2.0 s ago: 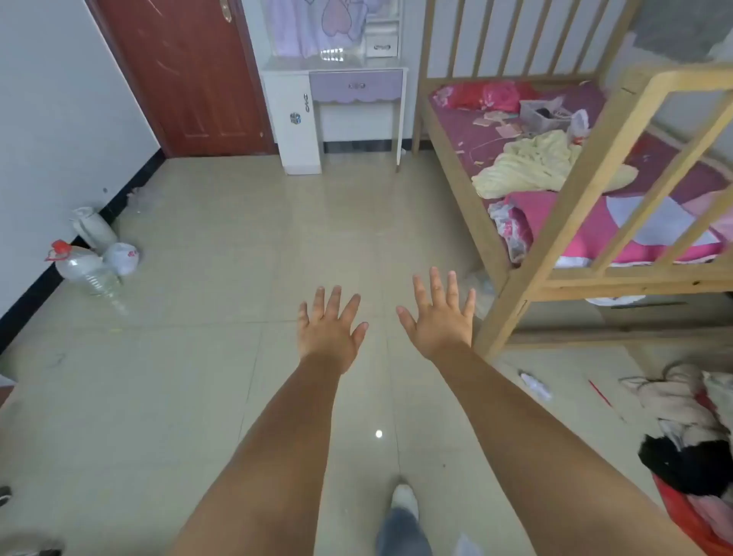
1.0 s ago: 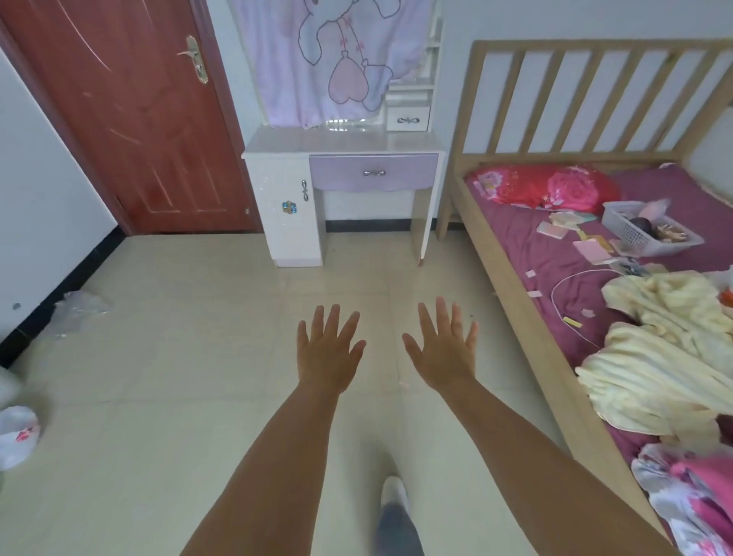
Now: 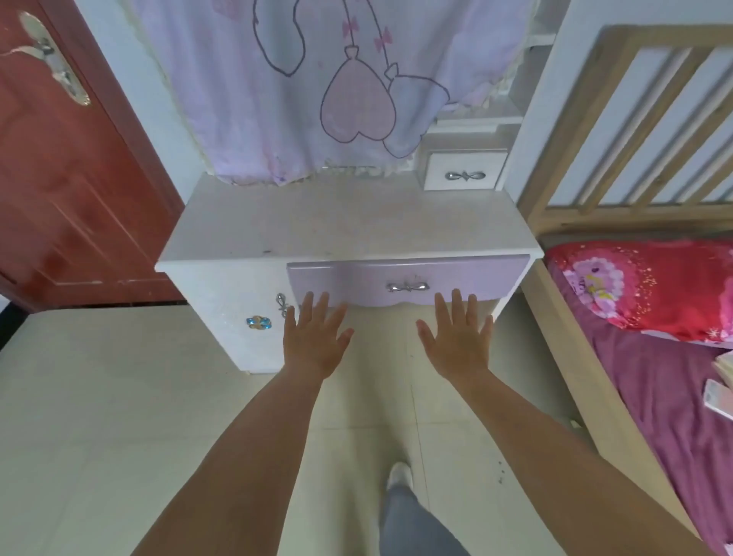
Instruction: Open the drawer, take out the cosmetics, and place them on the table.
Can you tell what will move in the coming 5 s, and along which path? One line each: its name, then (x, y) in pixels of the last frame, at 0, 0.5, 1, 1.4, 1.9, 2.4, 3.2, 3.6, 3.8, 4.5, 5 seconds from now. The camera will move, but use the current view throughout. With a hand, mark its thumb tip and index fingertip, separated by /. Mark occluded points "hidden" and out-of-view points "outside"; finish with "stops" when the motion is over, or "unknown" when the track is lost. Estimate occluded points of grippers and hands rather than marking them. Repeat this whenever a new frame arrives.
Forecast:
wooden drawer with lilac front: (408, 282) (408, 282) (414, 289) (418, 302) (419, 307) (416, 317) (424, 342) stops
dark rectangular makeup case: hidden hidden hidden (331, 299) (331, 299) (331, 299) (331, 299) (329, 305) (333, 306) (333, 296) (257, 241)
square compact with circle logo: hidden hidden hidden (369, 301) (369, 301) (369, 301) (369, 301) (369, 301) (369, 301) (359, 312) (289, 238)
clear false eyelash box: hidden hidden hidden hidden (360, 277) (360, 277) (355, 299) (358, 309) (385, 294) (404, 290) (404, 290)
left hand: (350, 323)/(345, 293) (344, 261)/(343, 242) (321, 295)/(331, 268) (323, 319)/(329, 301) (312, 338)/(328, 318) (312, 353)/(333, 326) (328, 317)/(323, 313) (326, 307)/(325, 294) (334, 303)/(329, 297) (336, 294)/(336, 293) (254, 239)/(256, 232)
right hand: (421, 320)/(439, 290) (391, 284)/(396, 279) (398, 320)/(401, 306) (407, 331)/(403, 318) (413, 335)/(415, 317) (420, 345)/(413, 331) (361, 316)/(354, 301) (375, 338)/(361, 315) (381, 314)/(391, 289) (370, 329)/(369, 320) (295, 236)/(288, 231)

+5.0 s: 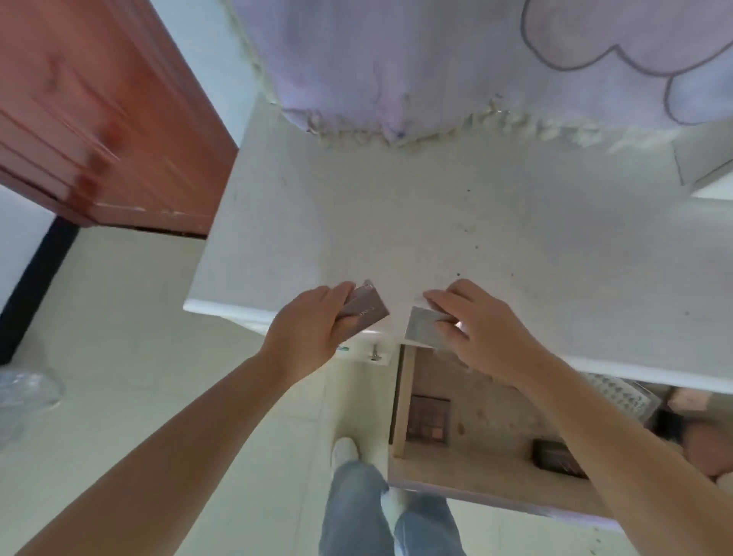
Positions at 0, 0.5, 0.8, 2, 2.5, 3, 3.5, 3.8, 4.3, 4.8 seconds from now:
dark rectangular makeup case: (360, 307) (268, 251) (255, 267) (234, 268) stops
square compact with circle logo: (428, 327) (319, 274) stops
brown nine-shade eyeshadow palette: (427, 420) hidden hidden (433, 422) (476, 373) (399, 297) (400, 292) (392, 292) stops
clear false eyelash box: (621, 395) (621, 395) (621, 395) (582, 398) (595, 435) (507, 321) (490, 308) (499, 311) stops
small clear pale-shade palette: (460, 359) (460, 359) (460, 359) (460, 359) (460, 359) (460, 359) (460, 359) (460, 359) (448, 357) (472, 400)
dark UNNY bottle: (561, 457) (561, 457) (561, 457) (561, 457) (561, 457) (561, 457) (561, 457) (561, 457) (561, 457) (592, 465)
left hand: (354, 307)/(357, 279) (260, 257)/(268, 239) (260, 272)/(262, 246) (430, 410)/(429, 388) (471, 365)/(455, 339) (394, 263)/(397, 257) (416, 289)/(395, 265) (485, 427)/(500, 416) (465, 378)/(466, 333) (464, 417)/(475, 373)
right hand: (437, 316)/(420, 294) (322, 273)/(312, 251) (330, 284)/(318, 258) (576, 439)/(584, 365) (602, 511)/(569, 387) (513, 367)/(492, 284) (504, 354)/(472, 291) (564, 406)/(553, 401) (560, 463)/(560, 438) (592, 481)/(576, 450)

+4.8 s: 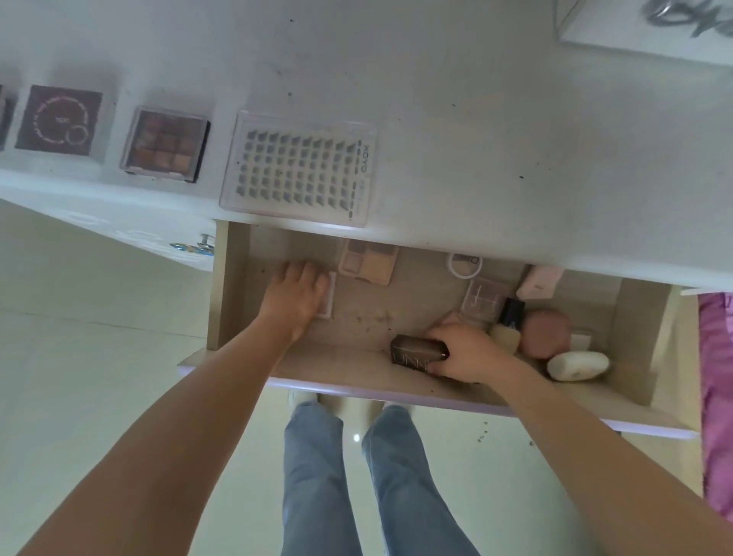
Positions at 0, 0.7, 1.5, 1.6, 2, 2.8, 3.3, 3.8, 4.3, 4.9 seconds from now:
small clear pale-shade palette: (315, 293) (421, 191) (418, 185) stops
dark UNNY bottle: (426, 353) (528, 206) (506, 197) (502, 186) (492, 160) (490, 170) stops
peach contour palette: (368, 261) (368, 261) (368, 261) (368, 261) (368, 261) (370, 265) (385, 324) (587, 208) (540, 204) (545, 196)
small pink blush case: (450, 328) (450, 328) (450, 328) (450, 328) (450, 328) (444, 331) (470, 333) (659, 228) (615, 215) (612, 203)
left hand: (305, 312)/(322, 266) (414, 207)/(439, 155) (415, 204)/(424, 149) (415, 202)/(420, 146) (411, 201)/(418, 152) (377, 279)/(372, 228) (391, 353)/(393, 302) (587, 246)/(600, 173) (553, 237)/(571, 170) (556, 252)/(563, 201)
right hand: (419, 367)/(417, 340) (564, 181)/(513, 190) (509, 174)/(474, 166) (517, 186)/(496, 153) (477, 175)/(479, 138) (434, 329)/(447, 308) (456, 359)/(468, 327) (640, 283)/(648, 226) (617, 231)/(602, 183) (648, 371)/(630, 351)

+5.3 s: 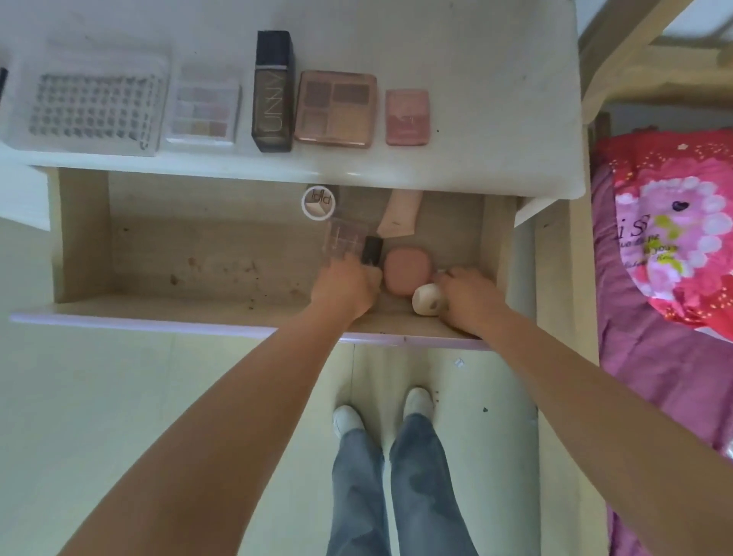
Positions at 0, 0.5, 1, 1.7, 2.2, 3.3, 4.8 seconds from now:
beige foundation bottle with black cap: (369, 266) (372, 270) (457, 126) (469, 109) (462, 109) stops
white oval bottle with silver cap: (433, 299) (447, 299) (549, 165) (534, 124) (547, 112) stops
clear square mauve compact: (345, 240) (345, 240) (345, 240) (345, 240) (345, 240) (413, 141) (443, 18)
rounded pink compact: (408, 271) (408, 271) (408, 271) (408, 271) (403, 274) (519, 109) (522, 23)
left hand: (369, 278)/(351, 266) (376, 284)/(361, 287) (462, 133)/(434, 119) (459, 111)/(427, 115) (337, 278)/(317, 256) (396, 202)/(393, 144) (319, 281)/(320, 260)
right hand: (437, 300)/(430, 273) (453, 301)/(445, 261) (548, 130)/(553, 94) (532, 76)/(507, 59) (407, 296)/(385, 252) (491, 153)/(526, 85) (417, 283)/(441, 264)

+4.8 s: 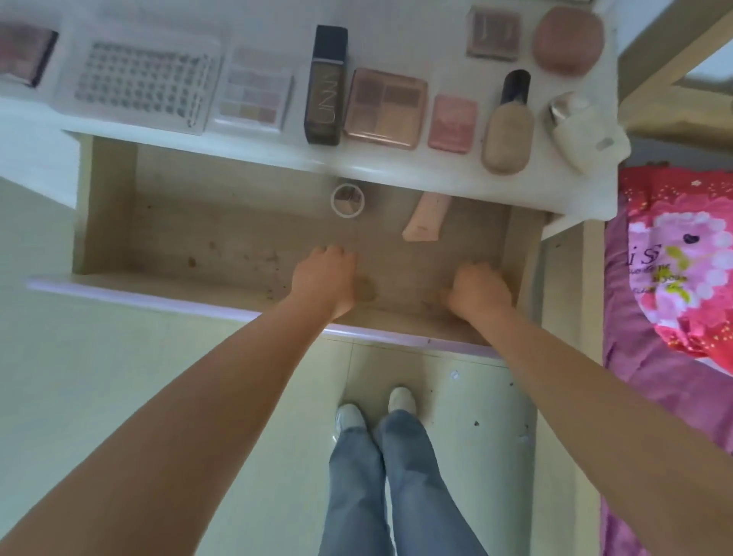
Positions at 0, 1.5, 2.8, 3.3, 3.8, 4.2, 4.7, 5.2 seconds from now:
wooden drawer with lilac front: (304, 246) (304, 246) (304, 246) (304, 246) (304, 246) (304, 246) (304, 246) (288, 243)
small round white-rimmed jar: (347, 201) (384, 7) hidden hidden outside stops
peach cosmetic tube: (427, 217) (440, 29) (447, 38) stops
tiny square white eyeshadow case: (469, 304) (469, 304) (464, 304) (439, 295) (405, 39) (374, 28) (352, 26) (352, 26)
left hand: (345, 277)/(346, 256) (382, 14)/outside (353, 333)/(342, 333) (354, 332)/(355, 313) (307, 99)/(299, 52) (284, 74)/(273, 58) (222, 348)/(221, 292) (179, 287)/(179, 269)
right hand: (439, 289)/(463, 272) outside (462, 299)/(467, 306) (422, 294)/(440, 286) (383, 35)/(405, 23) (361, 16)/(388, 25) (272, 315)/(320, 305) (316, 294)/(345, 284)

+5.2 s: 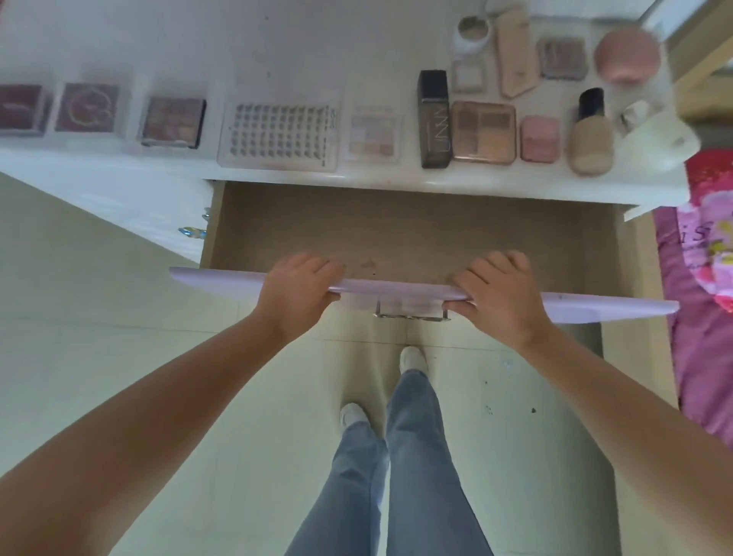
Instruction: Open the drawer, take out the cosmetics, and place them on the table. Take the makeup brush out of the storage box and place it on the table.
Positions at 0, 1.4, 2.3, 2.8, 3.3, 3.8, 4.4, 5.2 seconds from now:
wooden drawer with lilac front: (418, 254) (370, 248) hidden hidden hidden hidden hidden hidden
left hand: (323, 300)/(323, 285) outside unknown
right hand: (442, 295)/(462, 284) (15, 233)/outside unknown

